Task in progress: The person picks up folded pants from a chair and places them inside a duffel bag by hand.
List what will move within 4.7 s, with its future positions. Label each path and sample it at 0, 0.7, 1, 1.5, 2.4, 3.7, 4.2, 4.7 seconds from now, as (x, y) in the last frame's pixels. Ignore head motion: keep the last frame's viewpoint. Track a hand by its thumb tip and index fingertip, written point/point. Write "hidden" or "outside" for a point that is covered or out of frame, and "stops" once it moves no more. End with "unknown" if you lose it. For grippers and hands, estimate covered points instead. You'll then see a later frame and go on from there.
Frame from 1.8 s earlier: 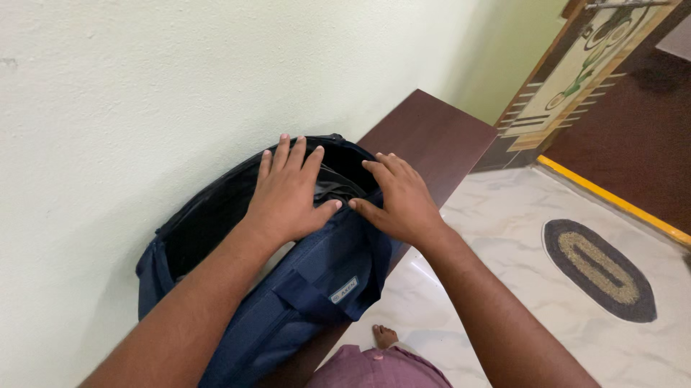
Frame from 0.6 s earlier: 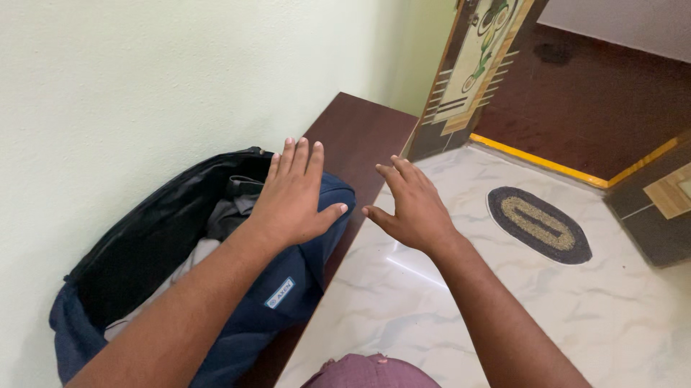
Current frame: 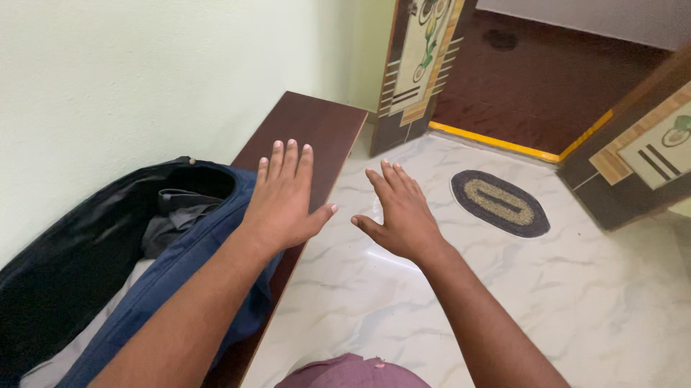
left hand: (331, 209)/(303, 147) (385, 213)/(375, 151) (401, 216)/(397, 156) (405, 219)/(410, 161) (479, 241)/(494, 183) (620, 339)/(646, 278) (658, 349)/outside (679, 360)/outside
right hand: (354, 220)/(371, 170) (398, 220)/(423, 178) (415, 224)/(444, 183) (429, 229)/(467, 183) (501, 260)/(550, 225) (624, 356)/outside (661, 368)/outside (679, 381)/outside

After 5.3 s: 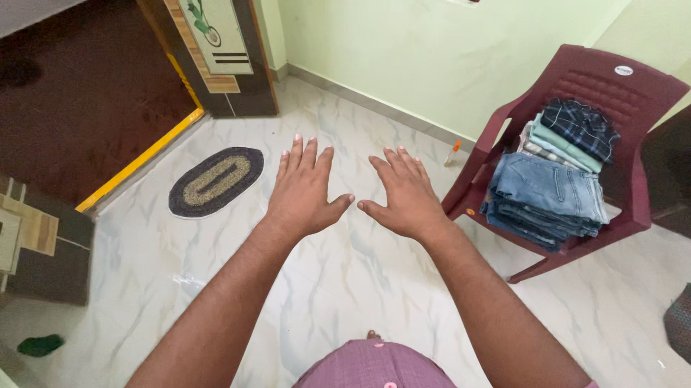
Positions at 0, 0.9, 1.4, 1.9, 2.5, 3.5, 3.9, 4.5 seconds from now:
left hand: (348, 198)/(326, 147) (415, 167)/(398, 116) (437, 151)/(425, 102) (442, 135)/(435, 88) (451, 135)/(446, 85) (524, 126)/(524, 74) (559, 129)/(559, 77) (580, 126)/(581, 73)
right hand: (362, 206)/(373, 158) (428, 177)/(442, 132) (445, 163)/(462, 121) (453, 147)/(473, 110) (459, 148)/(486, 111) (533, 138)/(560, 104) (566, 141)/(591, 107) (582, 136)/(605, 103)

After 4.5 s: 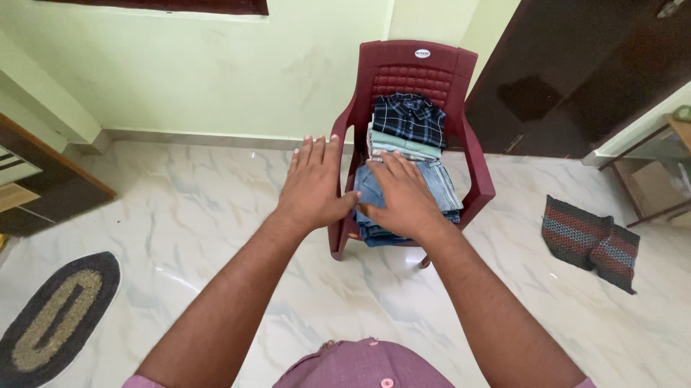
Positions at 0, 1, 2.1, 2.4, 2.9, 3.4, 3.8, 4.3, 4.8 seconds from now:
left hand: (355, 197)/(330, 137) (344, 185)/(337, 133) (391, 166)/(381, 125) (398, 171)/(386, 136) (402, 178)/(386, 154) (389, 179)/(373, 163) (384, 178)/(368, 167) (383, 181)/(361, 175) (384, 181)/(362, 181)
right hand: (363, 207)/(370, 160) (345, 196)/(358, 154) (403, 179)/(414, 143) (423, 177)/(432, 145) (424, 189)/(429, 163) (421, 191)/(421, 177) (418, 190)/(420, 178) (427, 188)/(429, 184) (446, 189)/(444, 185)

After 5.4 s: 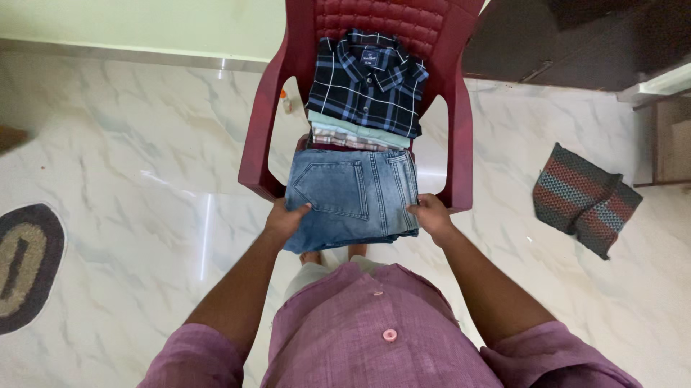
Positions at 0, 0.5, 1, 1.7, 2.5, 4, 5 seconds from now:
folded light blue jeans: (352, 196) (352, 195) (353, 194) (352, 194) (341, 190) (278, 166) (191, 211)
left hand: (309, 205)/(288, 200) (308, 196)/(290, 199) (308, 205)/(292, 196) (303, 204)/(300, 197) (287, 195)/(288, 195) (215, 194)/(221, 187) (110, 277)/(94, 247)
right hand: (407, 206)/(409, 201) (400, 205)/(409, 203) (392, 206)/(392, 204) (393, 200)/(389, 201) (387, 182)/(379, 179) (331, 147)/(322, 132) (245, 170)/(234, 157)

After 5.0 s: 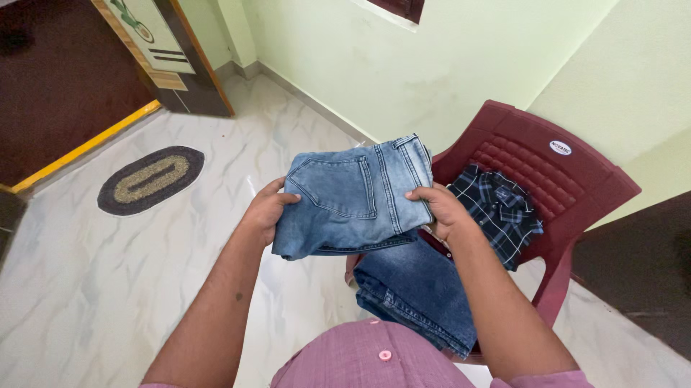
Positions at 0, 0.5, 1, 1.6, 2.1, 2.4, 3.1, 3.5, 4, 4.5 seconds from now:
folded light blue jeans: (354, 198) (324, 197) (301, 200) (294, 200) (295, 200) (294, 204) (287, 224) (277, 240) (247, 265) (197, 310)
left hand: (296, 198)/(294, 179) (266, 200)/(265, 180) (239, 207)/(236, 182) (235, 215)/(227, 190) (239, 220)/(229, 196) (238, 229)/(226, 205) (234, 262)/(214, 240) (228, 282)/(204, 262) (193, 317)/(170, 294) (136, 374)/(111, 349)
right hand: (410, 194)/(404, 185) (379, 190)/(375, 183) (353, 195)/(350, 184) (345, 186)/(341, 174) (344, 181)/(339, 173) (339, 179)/(333, 172) (330, 196)/(322, 188) (316, 208)/(307, 202) (288, 229)/(279, 219) (241, 270)/(231, 257)

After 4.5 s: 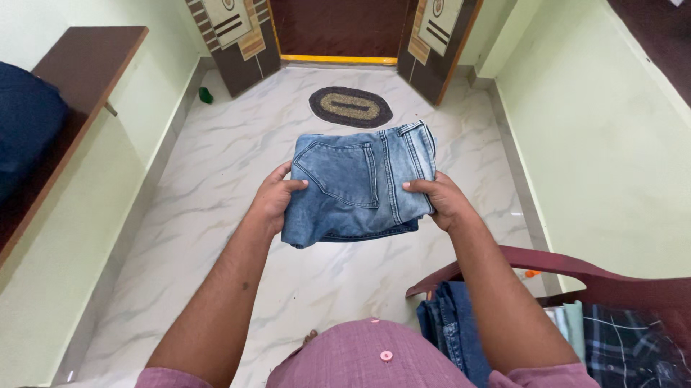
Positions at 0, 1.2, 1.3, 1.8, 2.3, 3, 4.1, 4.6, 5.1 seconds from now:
folded light blue jeans: (360, 184) (260, 177) (252, 176) (228, 156) (216, 143) (174, 130) (107, 127) (79, 107) (56, 69)
left hand: (306, 185)/(304, 161) (201, 180)/(205, 159) (194, 181)/(195, 158) (171, 165)/(170, 145) (159, 156)/(155, 137) (114, 140)/(116, 121) (42, 132)/(50, 112) (4, 113)/(17, 96) outside
right hand: (407, 185)/(404, 174) (306, 175)/(308, 164) (301, 173)/(305, 162) (274, 149)/(274, 140) (258, 130)/(257, 120) (215, 118)/(217, 109) (152, 120)/(157, 112) (129, 91)/(137, 86) (113, 37)/(107, 47)

